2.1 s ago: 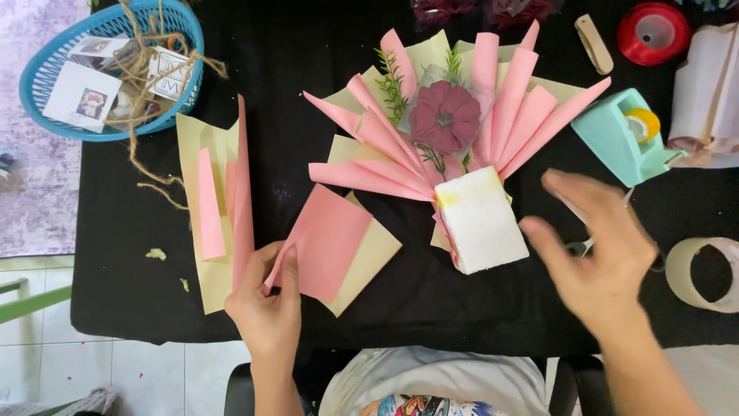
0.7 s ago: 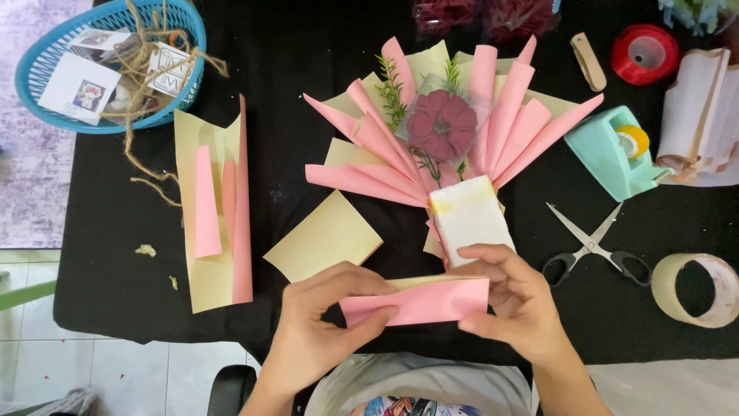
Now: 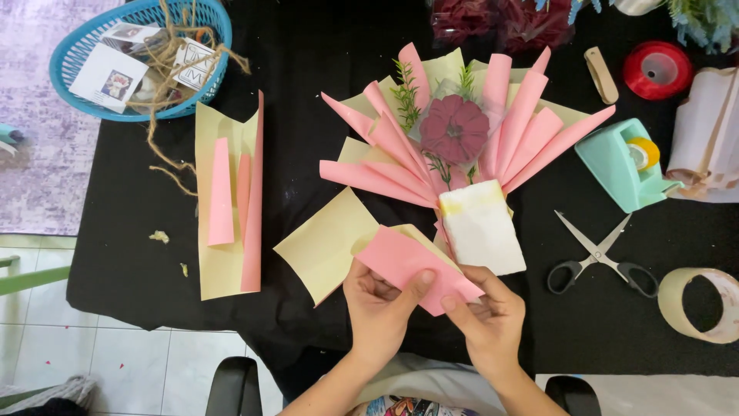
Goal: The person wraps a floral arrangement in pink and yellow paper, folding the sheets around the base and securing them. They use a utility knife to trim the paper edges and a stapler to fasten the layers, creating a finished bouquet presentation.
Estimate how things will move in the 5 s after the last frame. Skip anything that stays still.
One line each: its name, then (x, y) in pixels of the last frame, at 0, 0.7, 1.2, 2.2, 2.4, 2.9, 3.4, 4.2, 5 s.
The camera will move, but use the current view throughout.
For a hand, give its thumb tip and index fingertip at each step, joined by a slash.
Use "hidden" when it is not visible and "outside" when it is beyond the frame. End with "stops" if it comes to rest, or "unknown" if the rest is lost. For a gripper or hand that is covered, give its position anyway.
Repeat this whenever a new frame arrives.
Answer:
small pink and yellow paper sheet: (416, 268) (460, 310) (452, 274) (432, 256) (432, 256) (429, 255) (445, 288) (426, 258) (443, 255)
left hand: (427, 272)/(404, 251) (383, 284)/(436, 245) (437, 287)/(419, 243) (410, 254)/(423, 257) (414, 256)/(424, 262) (409, 253)/(409, 247) (367, 292)/(412, 274) (417, 267)/(426, 253) (440, 278)/(453, 271)
right hand: (443, 296)/(450, 271) (481, 271)/(479, 292) (497, 278)/(504, 245) (464, 285)/(466, 270) (465, 284)/(467, 271) (471, 287)/(474, 264) (495, 280)/(489, 274) (439, 317)/(453, 285) (449, 299)/(487, 260)

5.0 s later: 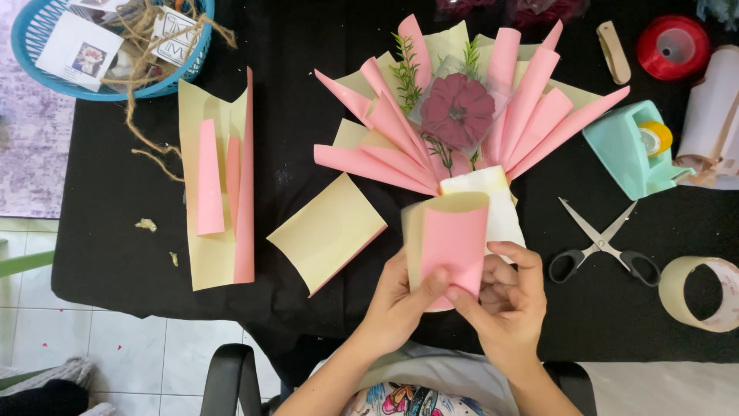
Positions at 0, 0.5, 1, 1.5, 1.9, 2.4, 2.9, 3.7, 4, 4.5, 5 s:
small pink and yellow paper sheet: (447, 248) (524, 242) (565, 214) (599, 197) stops
small pink and yellow paper sheet: (327, 232) (327, 232) (339, 241) (426, 267) (434, 251) (399, 247) (420, 249) (397, 236) (359, 229) (348, 242) (357, 224)
paper-wrapped flower bouquet with white foam base: (464, 143) (464, 143) (464, 143) (464, 143) (464, 143) (464, 143) (464, 143) (464, 143) (460, 147) (453, 145) (496, 156)
left hand: (444, 273)/(456, 263) (398, 268)/(339, 181) (345, 236)/(317, 262) (417, 277)/(419, 287) (406, 292)/(371, 205) (417, 242)/(388, 220) (419, 259)/(403, 221) (412, 241)/(407, 244) (374, 232)/(367, 240) (367, 243)/(362, 245) (408, 227)/(391, 250)
right hand: (451, 291)/(491, 251) (508, 271)/(540, 246) (566, 237)/(612, 215) (492, 303)/(501, 231) (454, 295)/(451, 250) (430, 306)/(436, 255) (451, 270)/(464, 253) (456, 261)/(482, 225) (494, 213)/(522, 198) (447, 226)/(495, 202) (454, 269)/(472, 225)

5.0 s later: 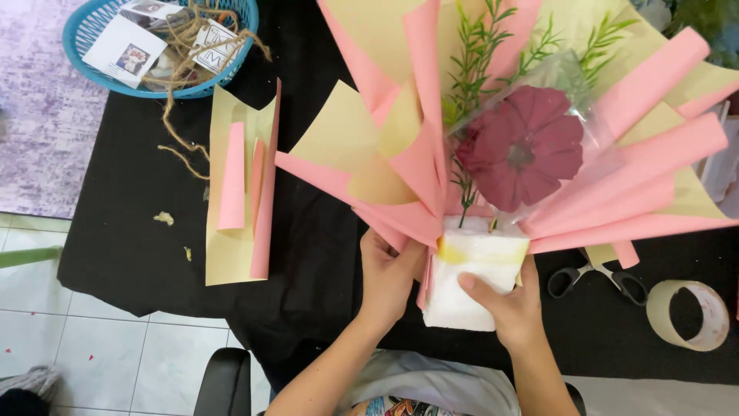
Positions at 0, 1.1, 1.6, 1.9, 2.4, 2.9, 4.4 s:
small pink and yellow paper sheet: (379, 226) (393, 232) (386, 231) (356, 217) (347, 239) hidden (316, 216)
paper-wrapped flower bouquet with white foam base: (508, 173) (525, 185) (518, 190) (536, 188) (468, 203) (466, 203) (468, 177)
left hand: (426, 232)/(410, 252) (426, 243)/(423, 251) (420, 240)/(422, 227) (363, 224)/(346, 201) (351, 201)/(337, 180) (352, 224)/(342, 208) (315, 192)/(273, 162)
right hand: (463, 276)/(480, 238) (488, 288)/(494, 254) (484, 290)/(493, 254) (495, 281)/(501, 246) (449, 284)/(462, 250) (446, 294)/(458, 252) (468, 258)/(489, 221)

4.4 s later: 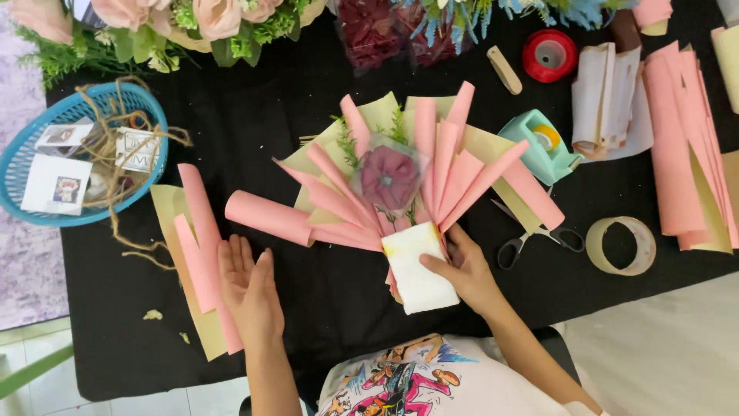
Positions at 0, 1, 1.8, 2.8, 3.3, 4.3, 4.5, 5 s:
small pink and yellow paper sheet: (529, 196) (529, 196) (529, 196) (529, 196) (529, 196) (536, 204) (604, 189) (297, 282)
small pink and yellow paper sheet: (270, 217) (270, 217) (270, 217) (270, 217) (270, 217) (270, 217) (270, 217) (319, 271)
left hand: (268, 260)/(224, 244) (402, 295)/(379, 256) (331, 208)/(239, 196) (396, 278)/(378, 270) (382, 278)/(362, 270) (327, 295)/(319, 277) (332, 312)/(313, 297) (301, 306)/(282, 278)
right hand: (421, 264)/(433, 222) (415, 285)/(425, 238) (445, 265)/(466, 221) (705, 221)/(707, 209) (705, 198)/(730, 201) (567, 222)/(571, 179) (635, 239)/(659, 205) (329, 304)/(327, 256)

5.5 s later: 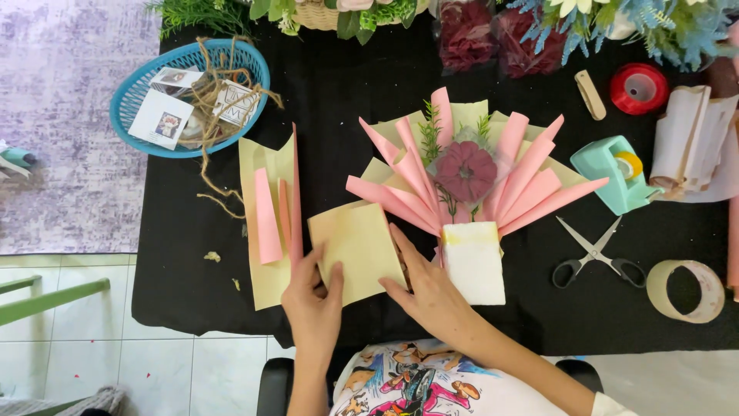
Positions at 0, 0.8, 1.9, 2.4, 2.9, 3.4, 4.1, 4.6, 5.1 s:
small pink and yellow paper sheet: (357, 251) (328, 81) stops
large pink and yellow paper sheet: hidden hidden outside outside outside (499, 283) (448, 258) (428, 227) (408, 240)
left hand: (335, 264)/(324, 247) (313, 78)/(300, 71) (393, 219)/(386, 209) unknown
right hand: (387, 278)/(392, 225) outside (734, 238)/(715, 237) (738, 228)/(721, 231) outside (559, 329)/(548, 321) (482, 246)/(472, 253) (439, 289)/(444, 271) (437, 282)/(447, 270)

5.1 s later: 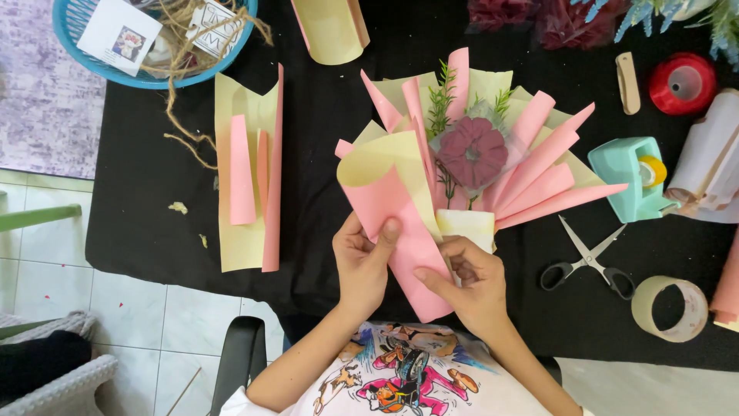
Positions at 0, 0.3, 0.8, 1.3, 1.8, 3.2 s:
paper-wrapped flower bouquet with white foam base: (472, 179) (472, 179) (472, 179) (470, 177) (520, 188) (516, 208)
large pink and yellow paper sheet: (396, 222) (396, 214) (335, 260) (338, 248) (276, 157) (365, 228)
left hand: (391, 221)/(387, 209) (404, 230)/(396, 219) (323, 250)/(327, 240) (329, 235)/(329, 231) (381, 224)/(378, 207) (437, 282)/(441, 258)
right hand: (420, 272)/(434, 260) (433, 259)/(467, 231) (505, 250)/(511, 230) (480, 245)/(485, 225) (480, 296)/(487, 256) (475, 302)/(470, 266)

